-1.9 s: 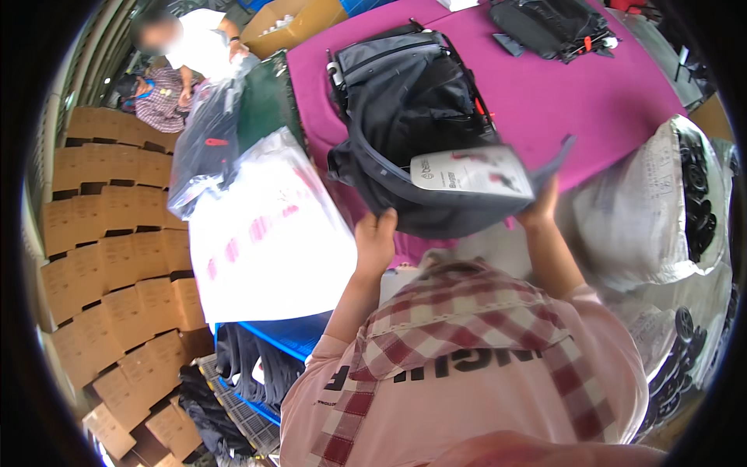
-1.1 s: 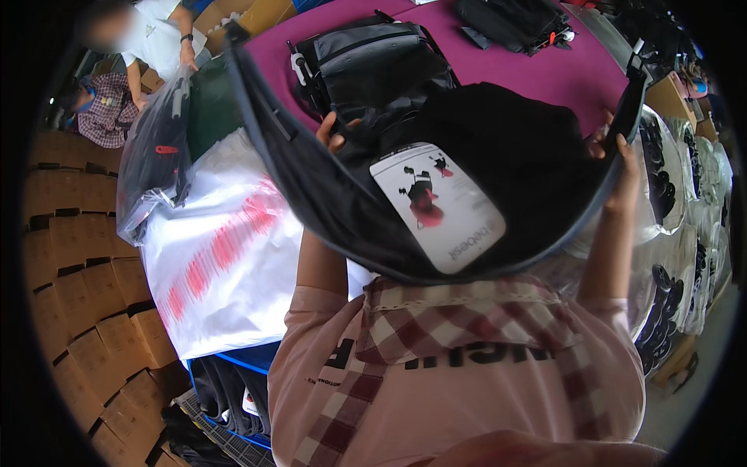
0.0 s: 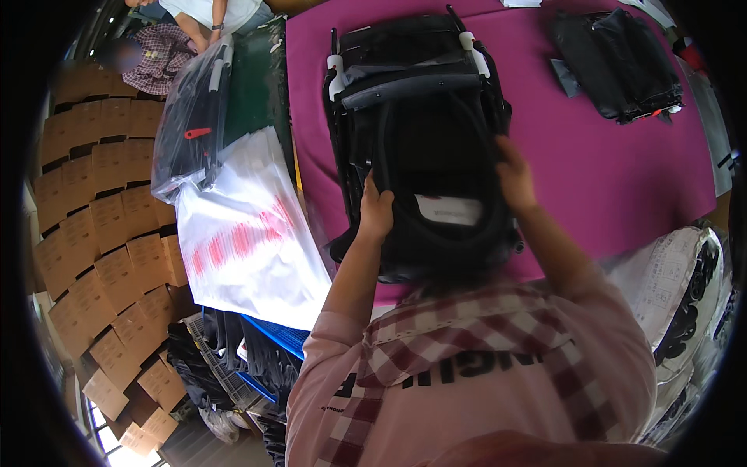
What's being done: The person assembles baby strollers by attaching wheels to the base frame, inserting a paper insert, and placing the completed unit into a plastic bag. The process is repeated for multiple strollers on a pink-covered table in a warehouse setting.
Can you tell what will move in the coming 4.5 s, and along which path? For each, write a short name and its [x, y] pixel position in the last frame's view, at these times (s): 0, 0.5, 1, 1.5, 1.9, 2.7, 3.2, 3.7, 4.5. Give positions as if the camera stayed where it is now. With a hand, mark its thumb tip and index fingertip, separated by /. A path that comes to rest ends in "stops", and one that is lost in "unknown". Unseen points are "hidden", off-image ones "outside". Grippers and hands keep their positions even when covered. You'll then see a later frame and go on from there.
black stroller canopy with white tag: [441, 198] [443, 175] [440, 189] [451, 165] stops
black stroller wheel unit: hidden hidden hidden hidden hidden hidden [673, 305] [673, 329] [640, 254]
black stroller wheel unit: hidden hidden hidden hidden hidden hidden [678, 322] [680, 312] [677, 224]
left hand: [386, 193]/[374, 168] [412, 141]/[390, 124] [418, 166]/[398, 142] [394, 176]/[376, 149] [543, 194]/[556, 164] [603, 218]/[610, 194] [583, 243]/[587, 220] [548, 273]/[546, 249] [449, 296]/[440, 278]
right hand: [500, 166]/[497, 140] [487, 121]/[483, 111] [468, 170]/[475, 142] [545, 291]/[556, 276] [603, 281]/[612, 271] [639, 334]/[639, 331] [677, 326]/[679, 330] [666, 310]/[661, 323] [664, 252]/[672, 219]

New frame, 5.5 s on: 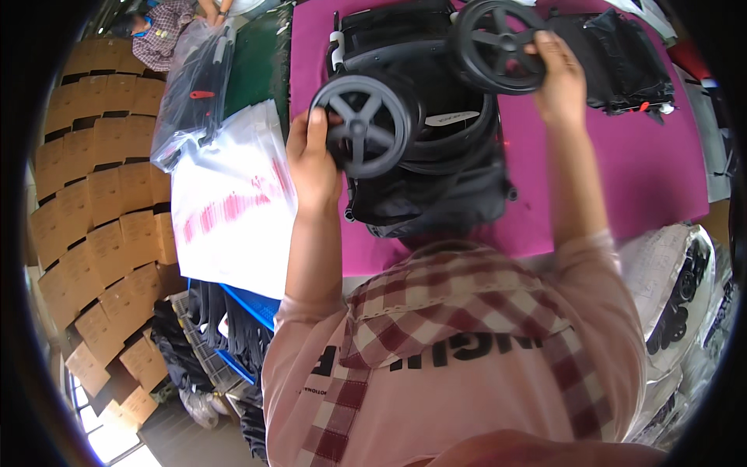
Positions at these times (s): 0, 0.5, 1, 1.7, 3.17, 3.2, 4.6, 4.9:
black stroller canopy with white tag: [438, 134] [438, 134] [445, 134] [450, 133] [429, 130] [430, 130] [426, 119] [426, 119]
black stroller wheel unit: [364, 124] [404, 98] [438, 98] [438, 98] [438, 98] [438, 98] [397, 83] [400, 76]
black stroller wheel unit: [500, 46] [458, 62] [475, 61] [475, 61] [475, 61] [475, 61] [457, 84] [456, 65]
left hand: [315, 114]/[328, 115] [396, 112]/[374, 102] [415, 125]/[399, 100] [422, 129]/[390, 110] [439, 175]/[428, 154] [440, 187]/[434, 165] [398, 105]/[407, 93] [415, 107]/[413, 80]
right hand: [538, 37]/[529, 29] [480, 91]/[487, 77] [508, 134]/[519, 112] [505, 133]/[519, 114] [505, 132]/[521, 115] [506, 133]/[521, 116] [485, 102]/[461, 81] [474, 95]/[457, 67]

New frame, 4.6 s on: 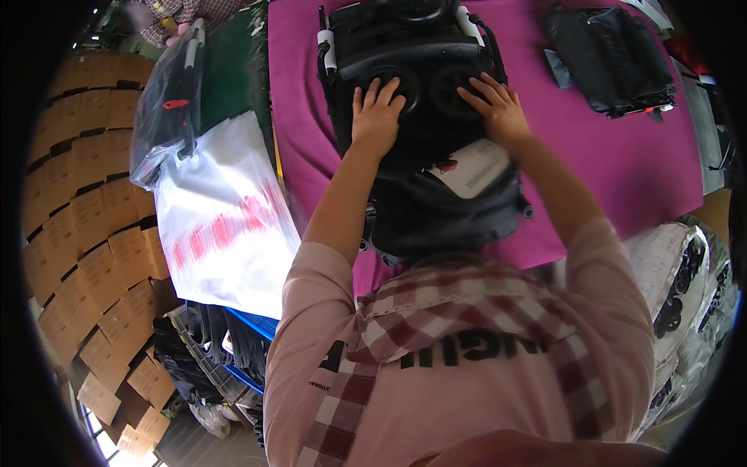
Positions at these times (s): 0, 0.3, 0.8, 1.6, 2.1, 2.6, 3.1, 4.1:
folded black stroller frame: [426, 131] [426, 131] [431, 130] [431, 116] [433, 119] [426, 108] [429, 112] [426, 91]
black stroller wheel unit: [391, 91] [395, 85] [397, 73] stops
black stroller wheel unit: [458, 90] [458, 70] [463, 60] stops
left hand: [393, 116]/[403, 102] [413, 118]/[410, 88] [378, 236]/[366, 223] [383, 212]/[391, 211] [402, 240]/[386, 203] [385, 207]/[385, 194] [384, 212]/[388, 198] [297, 237]/[274, 232]
right hand: [487, 109]/[462, 86] [477, 102]/[458, 71] [522, 205]/[520, 201] [520, 174]/[517, 180] [525, 219]/[535, 177] [538, 181]/[531, 158] [537, 193]/[529, 175] [502, 246]/[503, 245]

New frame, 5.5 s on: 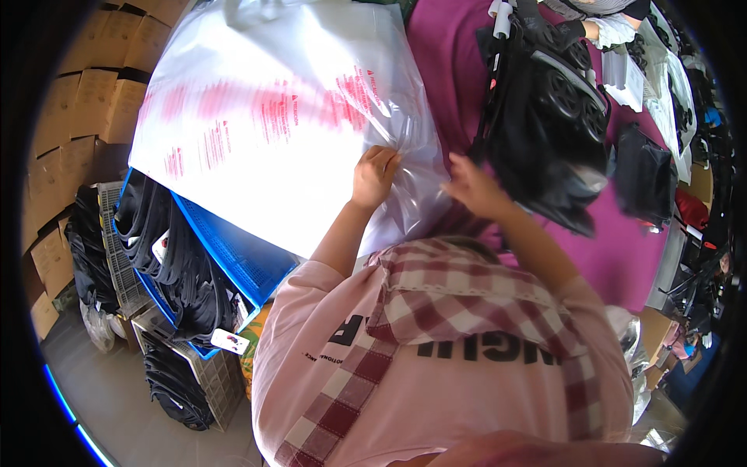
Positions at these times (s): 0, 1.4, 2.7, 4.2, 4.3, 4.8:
clear plastic bag with red print: [286, 134] [254, 144] [242, 119] [278, 105] [276, 93] [275, 94]
stack of plastic bags with red print: [280, 117] [236, 111] [248, 100] [283, 78] [283, 72] [283, 84]
left hand: [396, 158]/[395, 155] [226, 152]/[205, 153] [199, 185]/[187, 199] [278, 152]/[264, 130] [251, 134]/[239, 117] [301, 154]/[299, 148]
right hand: [443, 188]/[453, 153] [349, 132]/[343, 108] [359, 62]/[366, 48] [432, 124]/[456, 119] [430, 123]/[448, 113] [420, 155]/[433, 144]

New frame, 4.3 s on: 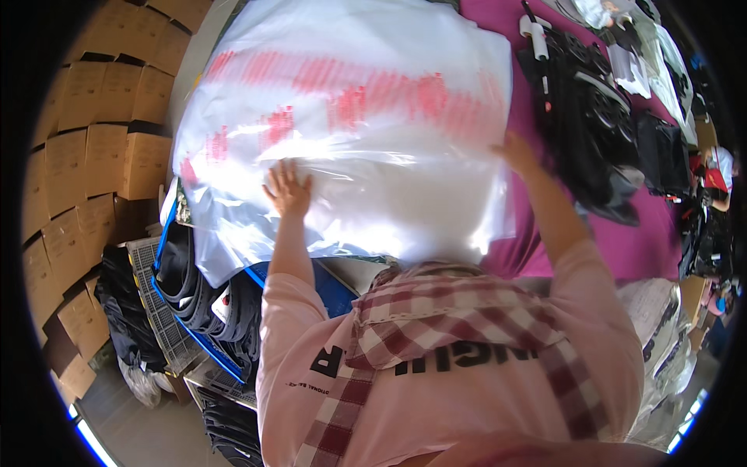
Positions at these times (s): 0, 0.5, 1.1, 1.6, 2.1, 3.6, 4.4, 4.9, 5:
clear plastic bag with red print: [344, 134] [349, 136] [358, 162] [359, 169] [359, 181] outside [374, 437] [407, 399] [414, 392]
left hand: [309, 178]/[292, 161] [375, 194]/[370, 188] [369, 227]/[366, 221] [396, 194]/[393, 189] [323, 227]/[309, 195] outside [423, 446]/[440, 441] outside [435, 466]/outside
right hand: [490, 148]/[501, 135] [486, 179]/[495, 167] [450, 164]/[446, 169] [449, 177]/[450, 189] [453, 161]/[469, 126] outside [364, 407]/[338, 411] [468, 356]/[467, 342] [489, 312]/[474, 301]

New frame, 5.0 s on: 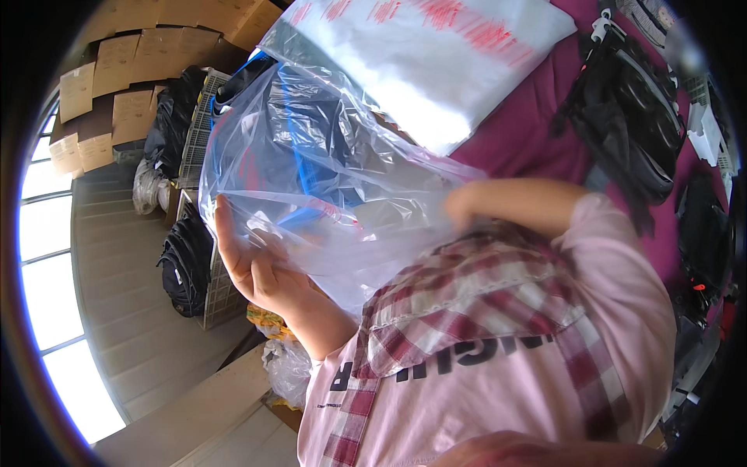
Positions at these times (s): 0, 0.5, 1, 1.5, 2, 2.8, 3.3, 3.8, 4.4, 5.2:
clear plastic bag with red print: [327, 193] [407, 172] [388, 190] [406, 175] [411, 154] [352, 176] [453, 138] [591, 109] [659, 148] [603, 121]
left hand: [269, 251]/[221, 205] [314, 241]/[304, 202] [293, 218]/[278, 185] [315, 358]/[307, 330] [294, 219]/[280, 191] [224, 213]/[205, 183] [347, 85]/[351, 41] outside [649, 29]/[643, 10] outside
right hand: [461, 233]/[454, 219] [373, 59]/[384, 29] [424, 254]/[445, 247] [330, 49]/[352, 9] [441, 237]/[439, 226] [457, 157]/[460, 157] [537, 186]/[537, 183] [584, 208]/[589, 208] [660, 221]/[660, 223] [627, 174]/[624, 173]

